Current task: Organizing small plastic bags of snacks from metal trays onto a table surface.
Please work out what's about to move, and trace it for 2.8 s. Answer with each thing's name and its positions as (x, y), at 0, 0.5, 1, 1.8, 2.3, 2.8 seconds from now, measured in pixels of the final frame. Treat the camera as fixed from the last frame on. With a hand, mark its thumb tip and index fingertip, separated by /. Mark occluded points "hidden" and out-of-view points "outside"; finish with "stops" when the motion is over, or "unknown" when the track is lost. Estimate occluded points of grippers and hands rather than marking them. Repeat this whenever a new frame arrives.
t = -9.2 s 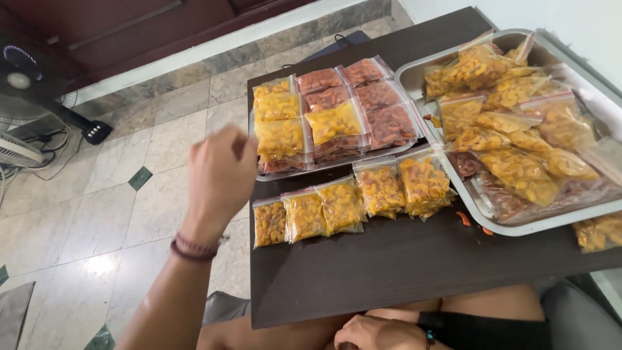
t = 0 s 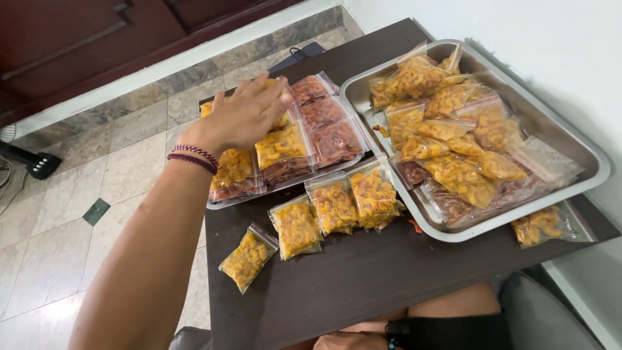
small bag of yellow snacks: (248, 259) (248, 259) (261, 250) (319, 113) (343, 116) (343, 116)
left hand: (292, 95)/(286, 83) (285, 123)/(273, 85) (264, 272)/(257, 229) (312, 138)/(325, 108) (355, 149)/(346, 106) (313, 232)/(297, 209)

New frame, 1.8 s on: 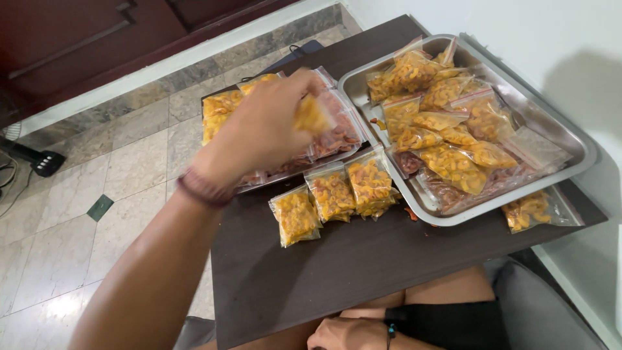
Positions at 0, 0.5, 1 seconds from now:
small bag of yellow snacks: (311, 115) (333, 117) (333, 117)
left hand: (306, 137)/(318, 110) (346, 147)/(337, 108) (307, 223)/(293, 202)

